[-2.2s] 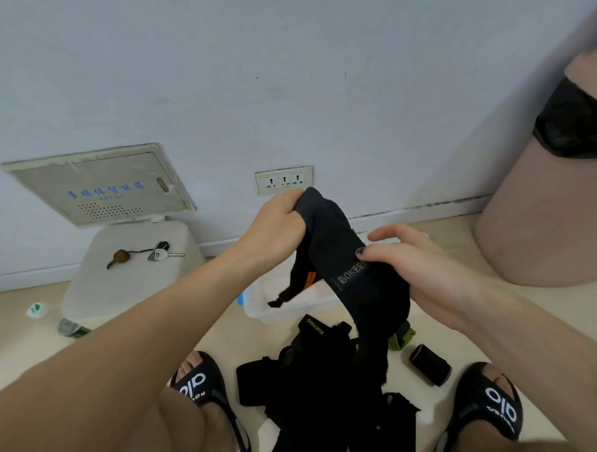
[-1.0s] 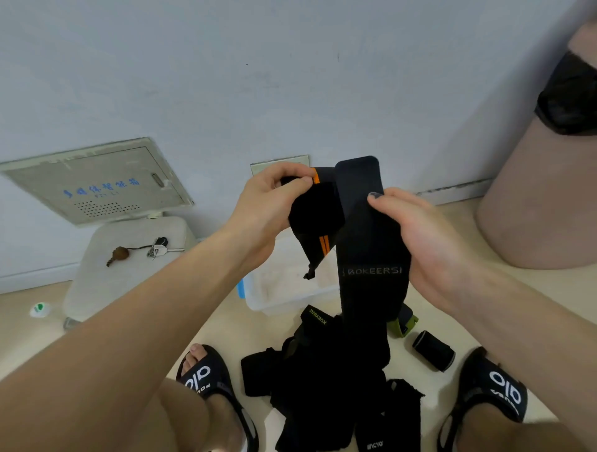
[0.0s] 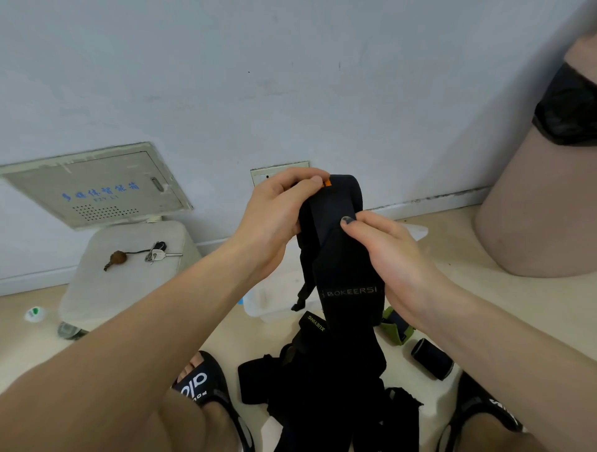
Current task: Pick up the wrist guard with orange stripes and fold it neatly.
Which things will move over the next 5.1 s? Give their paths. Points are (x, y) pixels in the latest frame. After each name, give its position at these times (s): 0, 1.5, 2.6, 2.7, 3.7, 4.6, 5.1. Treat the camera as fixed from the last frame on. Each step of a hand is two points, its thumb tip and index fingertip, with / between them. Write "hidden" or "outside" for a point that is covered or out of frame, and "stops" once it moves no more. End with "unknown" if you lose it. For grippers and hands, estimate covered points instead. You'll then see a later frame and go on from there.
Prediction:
black wrist guard with orange stripes: (338, 253) (341, 207) (340, 206) (344, 211) (387, 236) (358, 228) (367, 222)
left hand: (316, 184)/(330, 181) (329, 162)/(328, 146) (321, 179)/(348, 162) (322, 185)/(347, 163) (367, 215)/(363, 182) (350, 190)/(352, 165) (346, 203)/(356, 165)
right hand: (341, 220)/(336, 241) (344, 211)/(339, 207) (336, 205)/(336, 193) (342, 203)/(339, 189) (402, 200)/(382, 200) (371, 204)/(359, 199) (398, 173)/(371, 179)

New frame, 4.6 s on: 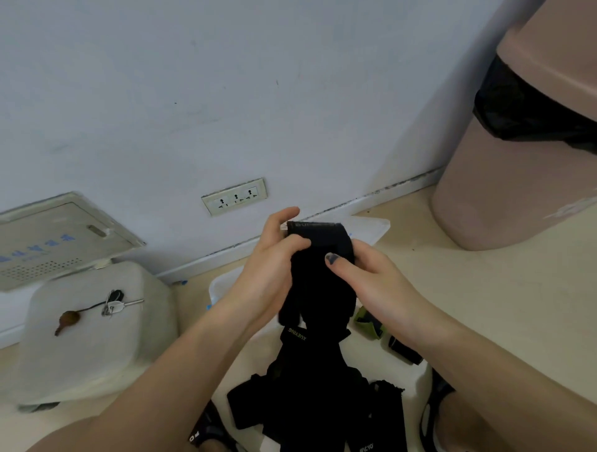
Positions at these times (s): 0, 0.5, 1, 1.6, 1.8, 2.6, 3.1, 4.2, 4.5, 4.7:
black wrist guard with orange stripes: (322, 278) (329, 271) (321, 280) (312, 281) (314, 275) (312, 277) (335, 271) (332, 274) stops
left hand: (308, 238)/(306, 208) (306, 252)/(310, 211) (307, 254)/(312, 220) (307, 249)/(306, 221) (307, 259)/(297, 215) (296, 238)/(305, 231) (305, 237)/(301, 255) (294, 232)/(297, 221) (285, 222)/(288, 230) (287, 228)/(280, 227)
right hand: (331, 252)/(318, 246) (353, 216)/(328, 222) (334, 237)/(324, 247) (329, 240)/(334, 213) (329, 246)/(328, 218) (320, 241)/(318, 233) (340, 214)/(334, 218) (343, 214)/(327, 213) (336, 217)/(324, 216) (337, 217)/(320, 217)

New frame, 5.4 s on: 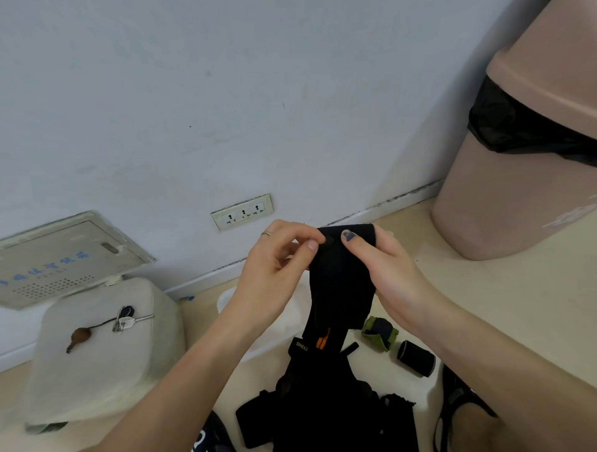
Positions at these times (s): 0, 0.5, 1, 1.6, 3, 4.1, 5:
black wrist guard with orange stripes: (340, 282) (333, 293) (335, 294) (329, 299) (337, 287) (344, 287) (344, 284)
left hand: (312, 242)/(327, 242) (314, 244)/(317, 251) (314, 249)/(316, 248) (307, 254)/(312, 258) (315, 252)/(304, 245) (316, 246)/(313, 244) (315, 234)/(324, 239)
right hand: (345, 232)/(334, 234) (340, 240)/(330, 242) (334, 243)/(331, 248) (329, 243)/(323, 246) (343, 231)/(339, 237) (354, 223)/(339, 237) (360, 221)/(332, 233)

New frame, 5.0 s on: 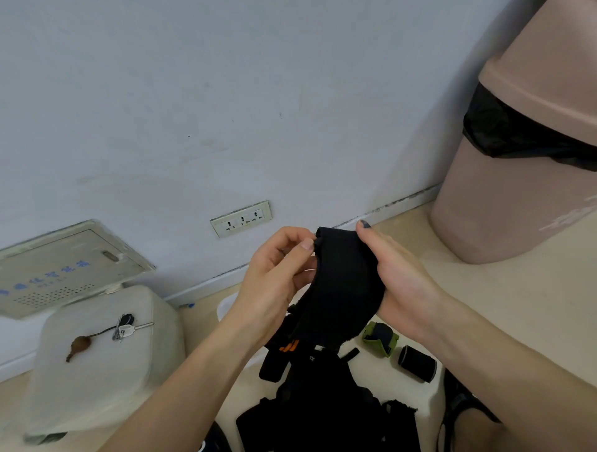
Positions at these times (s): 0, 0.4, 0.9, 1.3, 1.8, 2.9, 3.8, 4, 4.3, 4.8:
black wrist guard with orange stripes: (340, 289) (343, 293) (340, 298) (331, 301) (338, 295) (330, 298) (326, 296) (318, 297) (329, 293) (332, 299)
left hand: (311, 240)/(320, 245) (310, 248)/(318, 248) (314, 249)/(314, 251) (310, 255)/(296, 253) (308, 243)/(313, 256) (313, 249)/(320, 243) (308, 252)/(318, 241) (309, 253)/(317, 246) (310, 259)/(319, 255) (319, 252)/(323, 246)
right hand: (355, 226)/(328, 239) (358, 229)/(336, 242) (351, 233)/(329, 247) (339, 237)/(325, 250) (348, 230)/(342, 237) (335, 241)/(332, 244) (336, 251)/(325, 243) (331, 242)/(318, 242) (331, 247)/(322, 243) (335, 250)/(330, 244)

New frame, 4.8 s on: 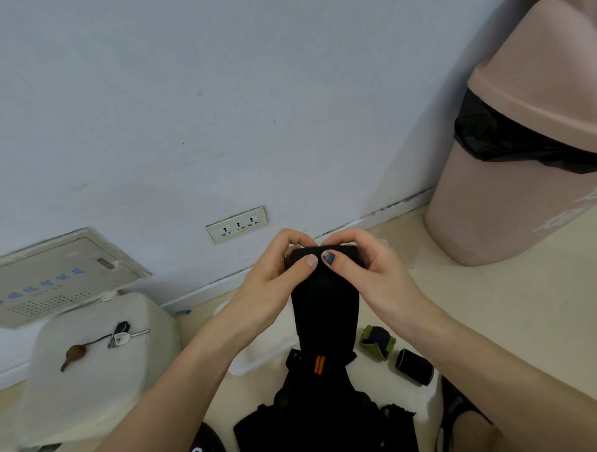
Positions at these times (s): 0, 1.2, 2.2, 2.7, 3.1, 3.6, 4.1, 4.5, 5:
black wrist guard with orange stripes: (326, 303) (314, 298) (318, 300) (327, 295) (315, 303) (326, 291) (318, 300) (322, 295) (324, 298)
left hand: (312, 257)/(316, 251) (309, 259)/(315, 241) (306, 253)/(316, 241) (307, 241)/(321, 251) (303, 248)/(311, 246) (309, 251)/(317, 238) (304, 241)/(315, 250) (314, 258)/(316, 249) (309, 253)/(310, 246)
right hand: (328, 254)/(323, 249) (325, 248)/(317, 245) (323, 251)/(317, 244) (326, 255)/(323, 247) (318, 262)/(319, 245) (324, 253)/(323, 245) (317, 270)/(316, 246) (332, 238)/(322, 243) (343, 225)/(330, 223)

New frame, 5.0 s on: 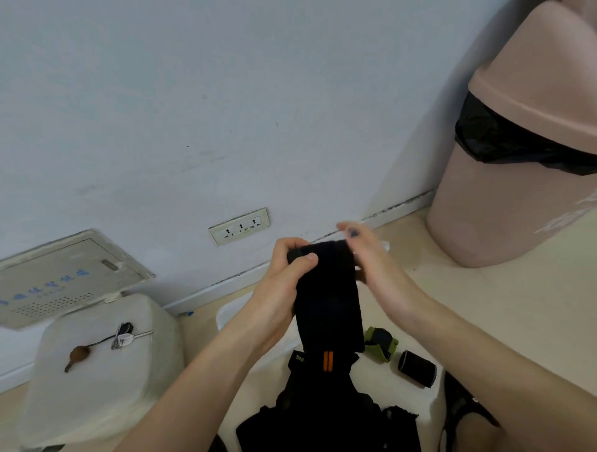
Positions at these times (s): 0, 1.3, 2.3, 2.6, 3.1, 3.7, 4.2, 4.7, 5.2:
black wrist guard with orange stripes: (327, 298) (318, 290) (318, 292) (316, 291) (321, 287) (315, 282) (322, 284) (315, 273) (318, 272)
left hand: (313, 254)/(313, 247) (306, 238)/(312, 237) (307, 233)/(318, 243) (304, 249)/(312, 241) (315, 258)/(314, 242) (308, 255)/(310, 244) (317, 263)/(313, 236) (306, 246)/(314, 245) (306, 269)/(312, 245)
right hand: (346, 226)/(333, 224) (328, 244)/(320, 237) (323, 259)/(322, 233) (316, 268)/(322, 228) (326, 257)/(325, 239) (319, 287)/(321, 235) (322, 259)/(321, 239) (320, 275)/(324, 236) (324, 250)/(322, 249)

